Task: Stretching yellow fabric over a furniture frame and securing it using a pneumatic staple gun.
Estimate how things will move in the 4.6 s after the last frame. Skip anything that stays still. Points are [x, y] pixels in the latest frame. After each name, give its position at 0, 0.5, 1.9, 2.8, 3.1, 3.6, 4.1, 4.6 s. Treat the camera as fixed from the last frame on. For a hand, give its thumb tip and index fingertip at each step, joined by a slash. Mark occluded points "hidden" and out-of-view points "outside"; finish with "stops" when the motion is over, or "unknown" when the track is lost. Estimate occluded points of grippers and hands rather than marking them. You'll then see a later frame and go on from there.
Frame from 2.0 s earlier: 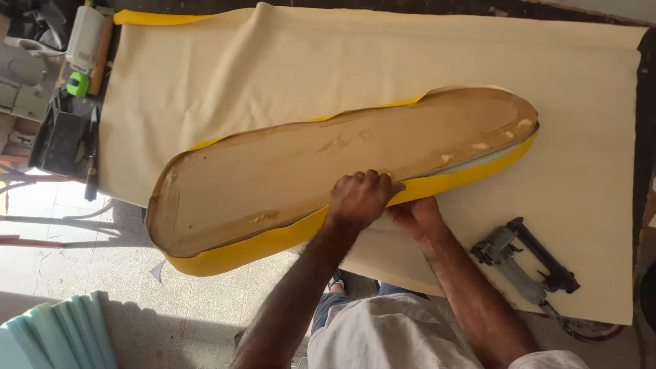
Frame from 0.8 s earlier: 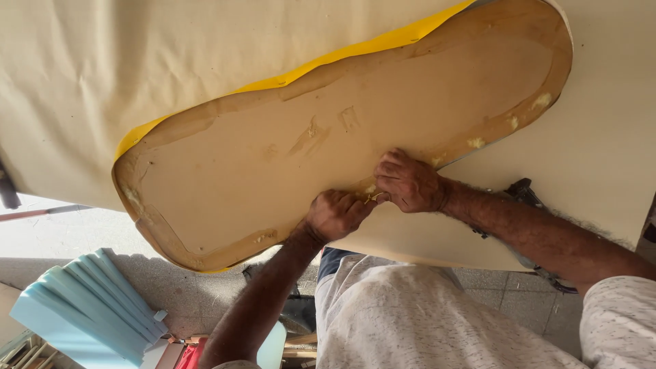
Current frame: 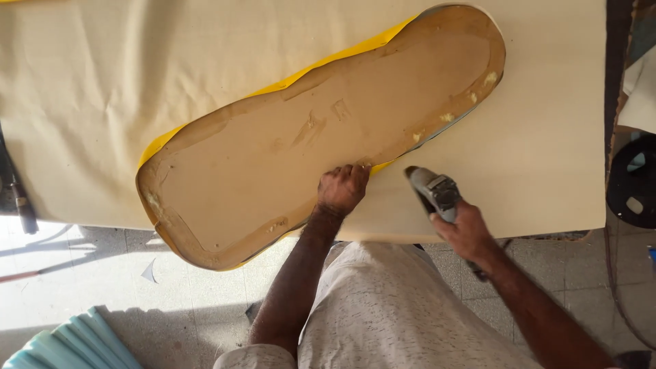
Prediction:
wooden seat panel with yellow cover: [321, 138] [317, 141] [321, 139] [322, 132] [315, 137] [307, 145] stops
pneumatic staple gun: [439, 201] [403, 198] [476, 182] [476, 182] [476, 182] [413, 210] [391, 211] [369, 221]
left hand: [370, 167]/[357, 180] [366, 170]/[359, 179] [332, 211]/[327, 212] [324, 200]/[314, 205] stops
right hand: [429, 223]/[432, 210] [405, 215]/[409, 213] [354, 191]/[354, 188] [349, 182]/[352, 178] [437, 179]/[435, 156] [407, 225]/[411, 225] [389, 227]/[390, 222] [366, 242]/[371, 237]

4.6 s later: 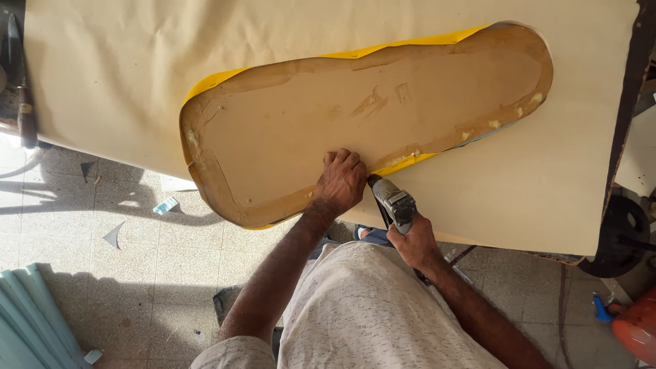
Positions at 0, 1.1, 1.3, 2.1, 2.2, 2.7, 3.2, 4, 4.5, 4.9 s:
wooden seat panel with yellow cover: [361, 120] [385, 114] [391, 112] [413, 88] [413, 89] [410, 90] [394, 92] [396, 94] stops
pneumatic staple gun: [397, 209] [511, 189] [511, 189] [511, 189] [511, 189] [511, 189] [511, 189] [511, 189] [418, 246] [379, 247]
left hand: [368, 173]/[359, 176] [329, 209]/[324, 211] [330, 211]/[328, 214] [327, 245]/[327, 238] [333, 243]/[328, 241] [344, 232]/[332, 238] [340, 233]/[327, 240] [331, 214]/[328, 223] [333, 218]/[326, 231] [331, 221]/[326, 231]
right hand: [393, 229]/[397, 225] [354, 192]/[350, 189] [354, 190]/[357, 193] [392, 185]/[393, 189] [385, 193]/[388, 196] [358, 222]/[361, 217] [348, 220]/[358, 215] [477, 197]/[486, 162] [408, 255]/[409, 234] [376, 258]/[376, 245]

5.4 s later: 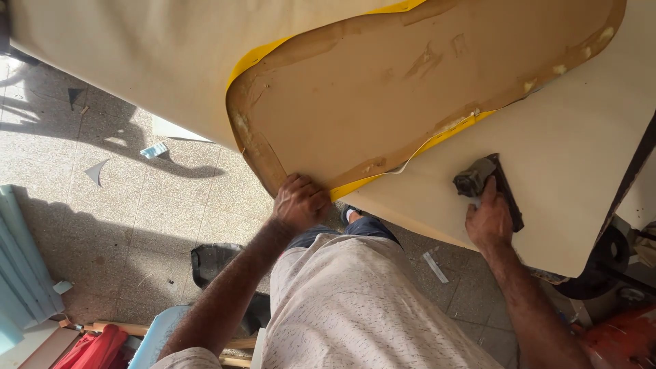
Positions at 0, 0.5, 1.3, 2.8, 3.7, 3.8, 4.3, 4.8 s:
wooden seat panel with yellow cover: [423, 78] [439, 72] [431, 63] [425, 76] [420, 78] [418, 78] [416, 80] [434, 81]
pneumatic staple gun: [489, 193] [489, 188] [489, 188] [446, 188] [420, 204] [407, 204] [401, 225] [492, 201]
left hand: [328, 195]/[318, 205] [396, 174]/[385, 174] [390, 159]/[379, 165] [389, 165]/[388, 107] [387, 165]/[387, 107] [388, 166]/[386, 107] [388, 164]/[385, 106] [330, 157]/[330, 146]
right hand: [473, 207]/[494, 178] [397, 168]/[403, 158] [396, 155]/[403, 150] [441, 204]/[445, 202] [413, 226]/[417, 221] [403, 225]/[406, 222] [397, 248]/[404, 237] [431, 207]/[438, 192]

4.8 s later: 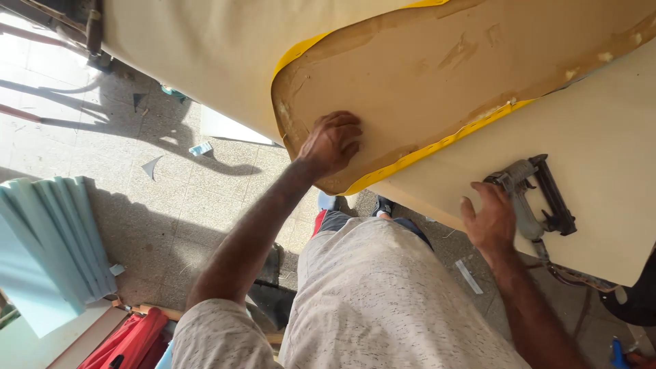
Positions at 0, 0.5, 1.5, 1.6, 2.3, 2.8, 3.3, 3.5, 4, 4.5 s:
wooden seat panel with yellow cover: [466, 70] [469, 66] [431, 64] [433, 64] [412, 74] [404, 85] [411, 80] [413, 78] [416, 78] [455, 71]
pneumatic staple gun: [533, 197] [533, 197] [533, 197] [533, 197] [530, 188] [350, 136] [322, 127] [315, 131] [420, 150] [554, 196]
left hand: [362, 145]/[363, 135] [300, 137]/[291, 162] [299, 137]/[294, 155] [309, 142]/[301, 156] [346, 170]/[308, 156] [342, 170]/[306, 151] [351, 167]/[314, 145] [352, 167]/[315, 144] [341, 170]/[307, 150] [317, 141]/[294, 146]
right hand: [463, 199]/[471, 184] [433, 159]/[442, 157] [309, 137]/[290, 120] [312, 134]/[291, 117] [506, 203]/[535, 169] [341, 150]/[358, 147] [321, 137]/[334, 136] [316, 140]/[328, 139] [409, 170]/[423, 170] [521, 204]/[558, 186]

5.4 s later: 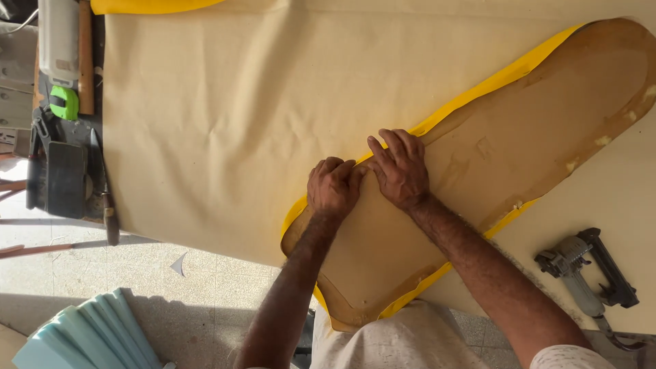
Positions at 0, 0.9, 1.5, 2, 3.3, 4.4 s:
left hand: [365, 169]/[355, 162] [342, 164]/[338, 170] [353, 147]/[340, 170] [373, 137]/[378, 131] [377, 187]/[379, 149] [400, 199]/[376, 165]
right hand: [368, 161]/[368, 139] [368, 146]/[366, 148] [350, 135]/[376, 147] [354, 141]/[379, 152] [390, 154]/[389, 143] [566, 239]/[566, 207]

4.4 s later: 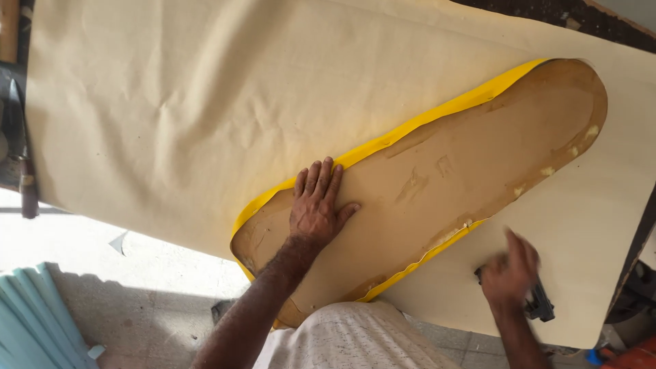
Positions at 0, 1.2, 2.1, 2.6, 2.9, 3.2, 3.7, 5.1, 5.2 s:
wooden seat panel with yellow cover: [420, 184] [390, 205] [385, 209] [407, 190] [399, 187] [394, 198] [391, 200] [377, 218] [376, 218]
pneumatic staple gun: [531, 292] [399, 186] [443, 194] [440, 196] [440, 196] [440, 196] [440, 196] [340, 213] [335, 213]
left hand: [358, 205]/[339, 167] [355, 197]/[340, 164] [337, 191]/[335, 169] [285, 186]/[283, 185] [281, 191]/[283, 192] [294, 205]/[287, 197] [324, 222]/[289, 190] [310, 214]/[285, 194] [307, 214]/[284, 197]
right hand: [504, 259]/[509, 229] [395, 194]/[399, 194] [448, 203]/[478, 181] [289, 182]/[291, 181] [292, 183]/[295, 184] [291, 189]/[292, 189] [414, 199]/[422, 179] [333, 232]/[337, 232] [329, 234]/[332, 232]

